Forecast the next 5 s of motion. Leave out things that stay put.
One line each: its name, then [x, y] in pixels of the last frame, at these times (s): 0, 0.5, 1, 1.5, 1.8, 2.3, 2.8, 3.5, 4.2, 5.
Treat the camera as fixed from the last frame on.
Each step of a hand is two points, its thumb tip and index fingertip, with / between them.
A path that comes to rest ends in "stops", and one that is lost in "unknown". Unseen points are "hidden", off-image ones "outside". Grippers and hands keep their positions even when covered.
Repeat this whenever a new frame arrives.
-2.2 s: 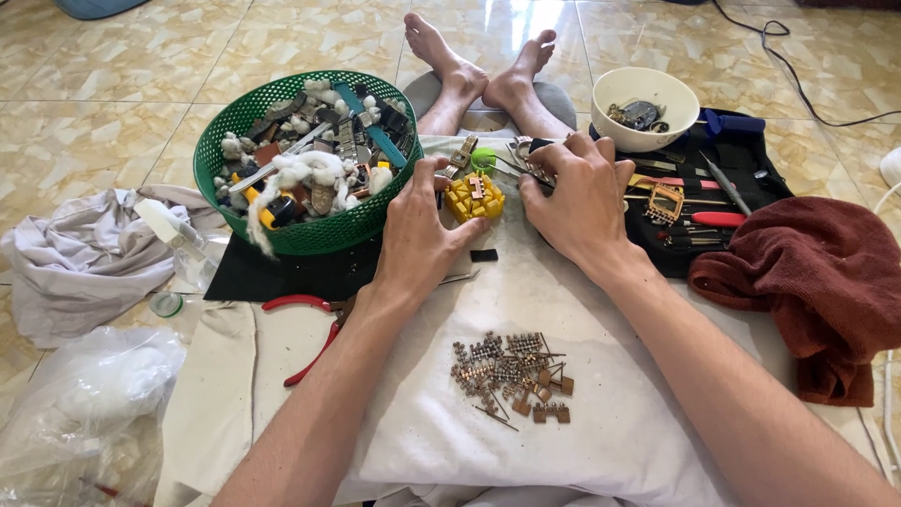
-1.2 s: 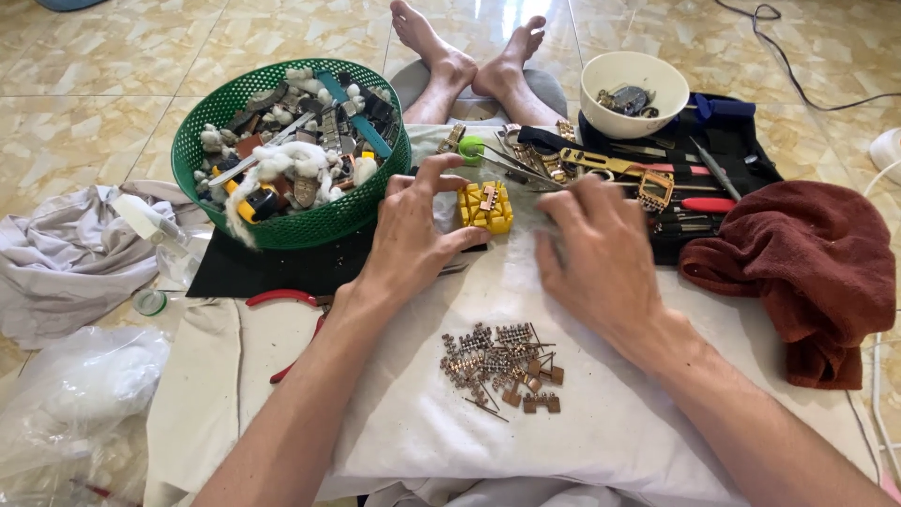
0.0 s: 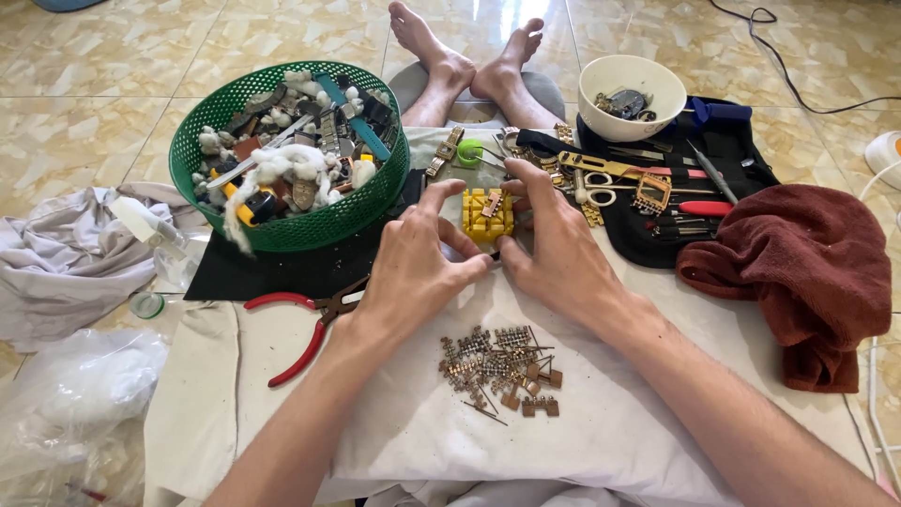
left hand: [482, 262]/[465, 185] [490, 263]/[470, 185] [452, 228]/[451, 221] [234, 236]/[231, 219] [152, 272]/[87, 255] [167, 248]/[85, 165] [165, 245]/[110, 173] [174, 242]/[110, 180] stops
right hand: [509, 238]/[506, 151] [517, 252]/[516, 163] [477, 229]/[463, 222] [264, 231]/[239, 221] [175, 251]/[145, 245] [204, 219]/[204, 236] [220, 211]/[208, 220] stops

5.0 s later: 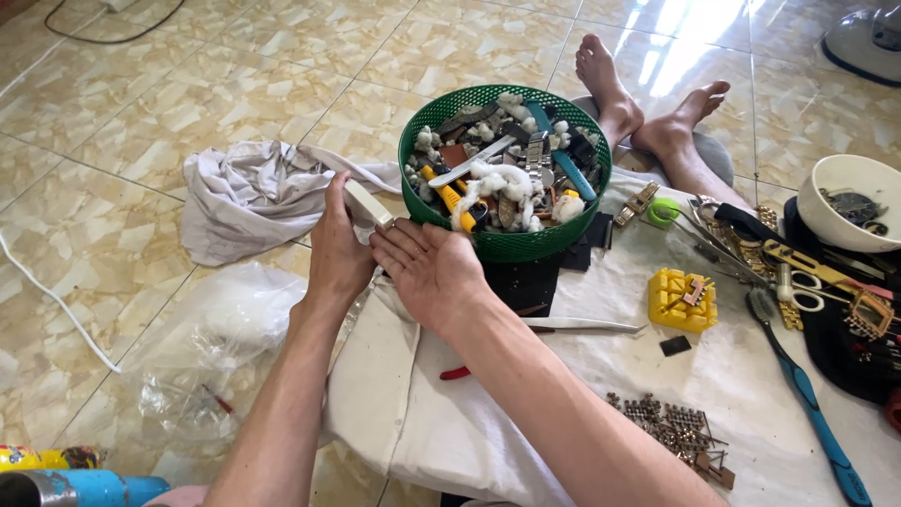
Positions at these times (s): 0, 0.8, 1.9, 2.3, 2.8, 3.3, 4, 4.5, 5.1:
clear spray bottle with white trigger: [365, 220] [364, 221] [361, 220] [358, 218] [358, 218] [360, 217] [344, 232] stops
left hand: [379, 236]/[345, 173] [381, 234]/[346, 173] [370, 238]/[344, 173] [365, 239]/[338, 173] [365, 239]/[334, 174] [365, 236]/[338, 174] [344, 232]/[389, 209] [565, 258]/[627, 232] [574, 233]/[655, 202]
right hand: [429, 225]/[405, 222] [431, 226]/[405, 221] [426, 224]/[402, 220] [427, 227]/[400, 220] [428, 225]/[401, 220] [428, 224]/[401, 220] [445, 225]/[387, 223] [583, 366]/[570, 289] [620, 366]/[604, 281]

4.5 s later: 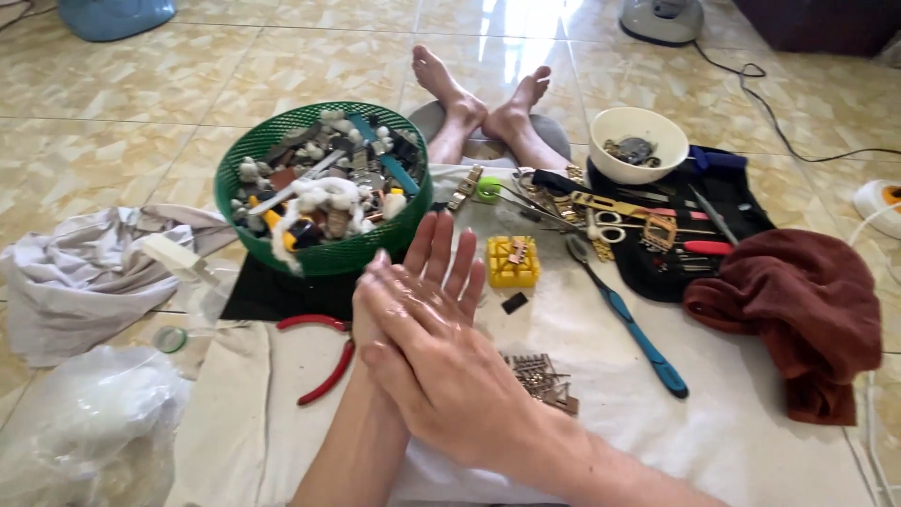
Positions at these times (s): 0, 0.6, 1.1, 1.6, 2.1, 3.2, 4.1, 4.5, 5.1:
left hand: [382, 254]/[430, 218] [399, 228]/[457, 186] [442, 230]/[507, 207] [583, 277]/[630, 280] [580, 223]/[638, 210] [603, 249]/[666, 247] [556, 211]/[643, 198] [595, 232]/[682, 221] [688, 310]/[685, 242]
right hand: [375, 351]/[359, 282] [421, 341]/[402, 268] [450, 274]/[438, 220] [588, 298]/[569, 241] [618, 270]/[593, 248] [621, 246]/[604, 234] [589, 282]/[575, 244] [653, 220]/[631, 242] [670, 235]/[628, 216]

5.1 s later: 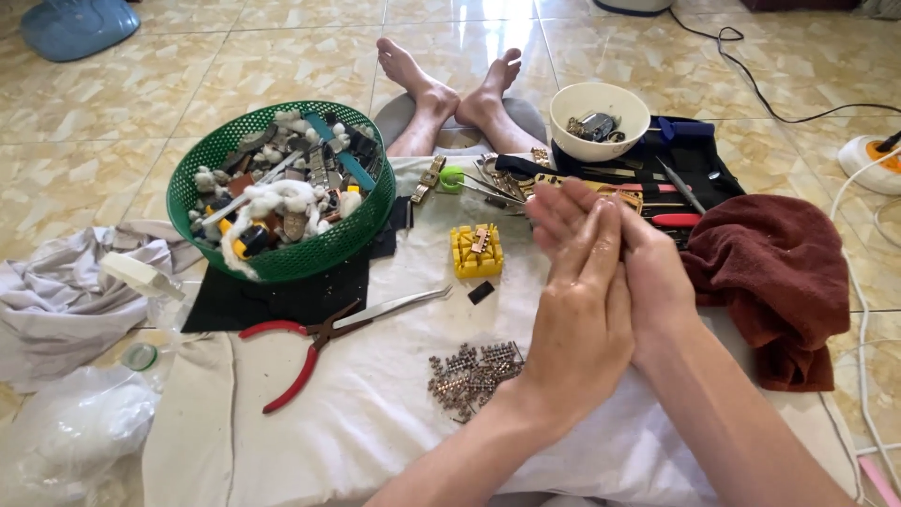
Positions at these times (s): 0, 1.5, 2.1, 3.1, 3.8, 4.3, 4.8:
blue toothbrush: [535, 229] [535, 229] [535, 229] [568, 222] [558, 218] stops
left hand: [624, 272]/[616, 204] [584, 221]/[625, 214] [548, 237]/[566, 230] [564, 273]/[558, 246] [654, 277]/[648, 245] [616, 258]/[634, 203] [611, 285]/[626, 238]
right hand: [609, 200]/[569, 185] [586, 253]/[588, 241] [551, 271]/[555, 246] [571, 236]/[579, 222] [557, 301]/[564, 250] [578, 277]/[586, 249] [572, 288]/[584, 271]

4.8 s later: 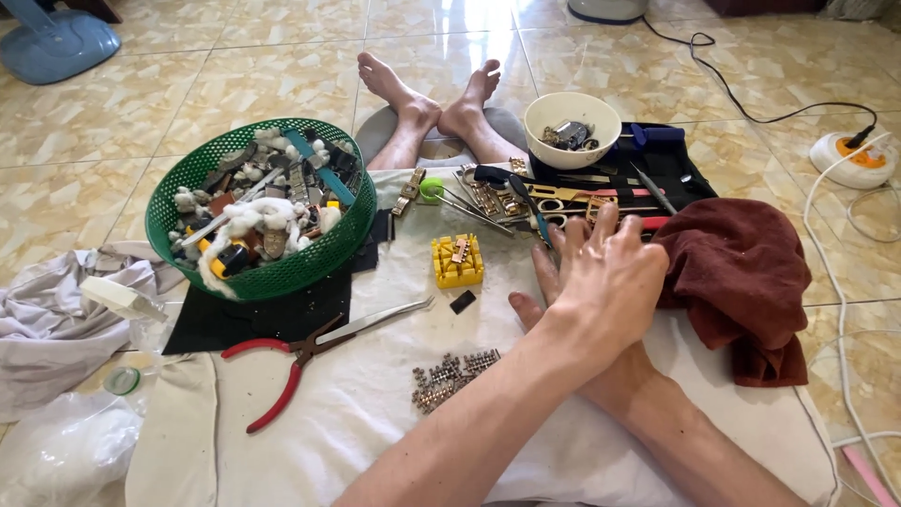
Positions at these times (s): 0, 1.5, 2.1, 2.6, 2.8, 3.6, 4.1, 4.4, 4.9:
dark red towel: [735, 276] [703, 270] [721, 270] [708, 282] [704, 267] [698, 273] [690, 280] [668, 280] [683, 280]
left hand: [591, 289]/[604, 242] [570, 229]/[585, 215] [552, 229]/[626, 207] [637, 238]/[638, 222] [611, 219]/[614, 233] [666, 310]/[667, 299] [680, 285]/[656, 221] [702, 356]/[698, 278] [681, 287]/[683, 230]
right hand: [554, 293]/[565, 276] [646, 268]/[629, 250] [676, 238]/[622, 204] [620, 269]/[593, 292] [629, 299]/[618, 296] [642, 252]/[619, 240] [645, 242]/[621, 225] [617, 270]/[601, 254] [646, 281]/[627, 257]

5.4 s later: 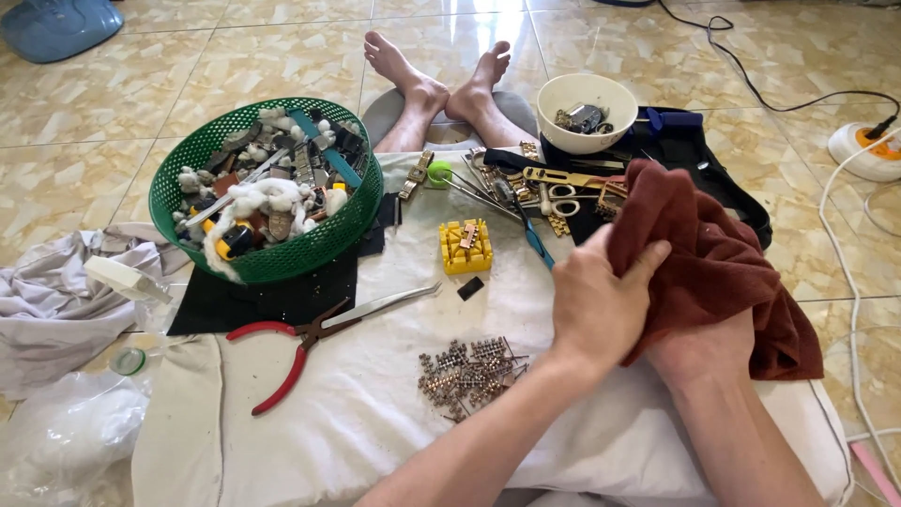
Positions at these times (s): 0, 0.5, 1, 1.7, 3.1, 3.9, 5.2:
left hand: [670, 247]/[645, 239] [660, 227]/[627, 269] [652, 236]/[620, 250] [614, 206]/[598, 209] [611, 230]/[613, 209] [648, 249]/[623, 230] [471, 295]/[448, 200]
right hand: [696, 239]/[669, 197] [703, 235]/[689, 213] [703, 232]/[677, 206] [674, 273]/[646, 259] [581, 301]/[595, 209] [603, 301]/[636, 216] [532, 287]/[532, 233]

